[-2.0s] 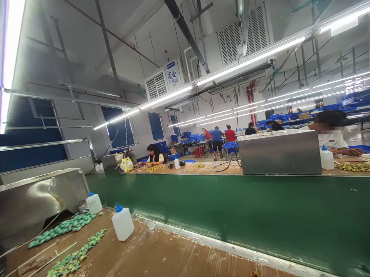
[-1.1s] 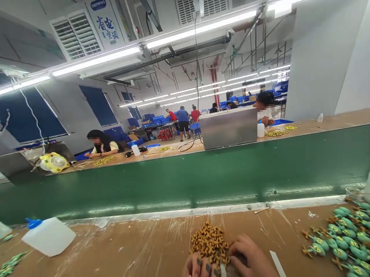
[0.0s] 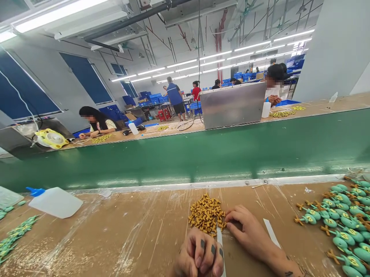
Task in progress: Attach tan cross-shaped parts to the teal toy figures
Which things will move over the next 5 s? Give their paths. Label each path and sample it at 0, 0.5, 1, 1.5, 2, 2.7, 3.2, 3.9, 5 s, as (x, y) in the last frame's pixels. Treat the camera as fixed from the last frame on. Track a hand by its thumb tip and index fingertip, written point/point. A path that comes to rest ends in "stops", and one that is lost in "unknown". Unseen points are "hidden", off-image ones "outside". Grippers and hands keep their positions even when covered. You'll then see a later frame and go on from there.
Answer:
left hand: outside/(193, 266) outside/(194, 266) (200, 264)/(193, 265) (202, 258)/(195, 254) (205, 259)/(197, 247) (208, 268)/(201, 246) (212, 260)/(202, 246) (214, 247)/(208, 235) (229, 233)/(225, 234)
right hand: (228, 222)/(226, 227) (229, 223)/(227, 228) (229, 223)/(226, 228) (229, 223)/(226, 227) (229, 222)/(226, 227) (229, 223)/(227, 228) (230, 222)/(227, 227) (230, 221)/(228, 226) (232, 229)/(228, 235)

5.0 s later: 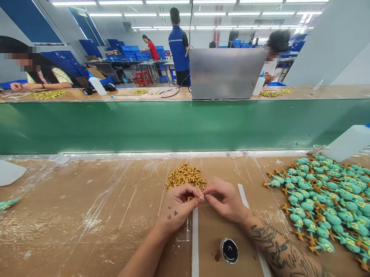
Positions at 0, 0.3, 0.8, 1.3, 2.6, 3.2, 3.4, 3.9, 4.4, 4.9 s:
teal toy figure: (8, 204) (8, 204) (8, 204) (8, 204) (8, 204) (8, 204) (8, 204) (124, 191) (204, 183) (209, 177)
left hand: (203, 198)/(200, 199) (202, 197)/(201, 199) (202, 197)/(206, 202) (206, 195)/(212, 201) (207, 192)/(198, 195) (191, 186)/(183, 189) (146, 170)/(146, 174) (22, 199)/(10, 212) (203, 182)/(201, 180) (181, 195)/(188, 195)
right hand: (206, 195)/(202, 200) (206, 194)/(202, 199) (207, 194)/(202, 198) (210, 193)/(206, 194) (206, 193)/(206, 195) (207, 192)/(208, 197) (207, 192)/(207, 197) (205, 188)/(204, 193) (204, 194)/(202, 182) (206, 184)/(207, 175)

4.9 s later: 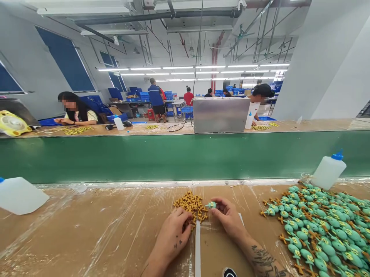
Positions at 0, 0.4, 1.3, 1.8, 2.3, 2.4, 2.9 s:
teal toy figure: (212, 205) (216, 217) (233, 265) (233, 268) (230, 238) stops
tan cross-shaped part: hidden hidden hidden (209, 227) (223, 242) stops
left hand: (187, 223)/(193, 223) (185, 221)/(191, 226) (196, 217)/(196, 219) (209, 228)/(207, 224) (221, 247)/(218, 242) (221, 246)/(218, 241) (223, 247)/(218, 245)
right hand: (209, 211)/(209, 202) (221, 221)/(220, 212) outside/(233, 266) outside/(231, 271) (234, 246)/(234, 236) (235, 247)/(234, 236) (231, 244)/(230, 236)

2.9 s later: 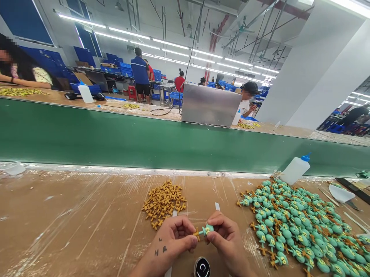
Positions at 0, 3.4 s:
teal toy figure: (207, 230) (238, 214)
tan cross-shaped part: (197, 235) (232, 217)
left hand: (199, 241)/(194, 238) (159, 226)/(160, 225)

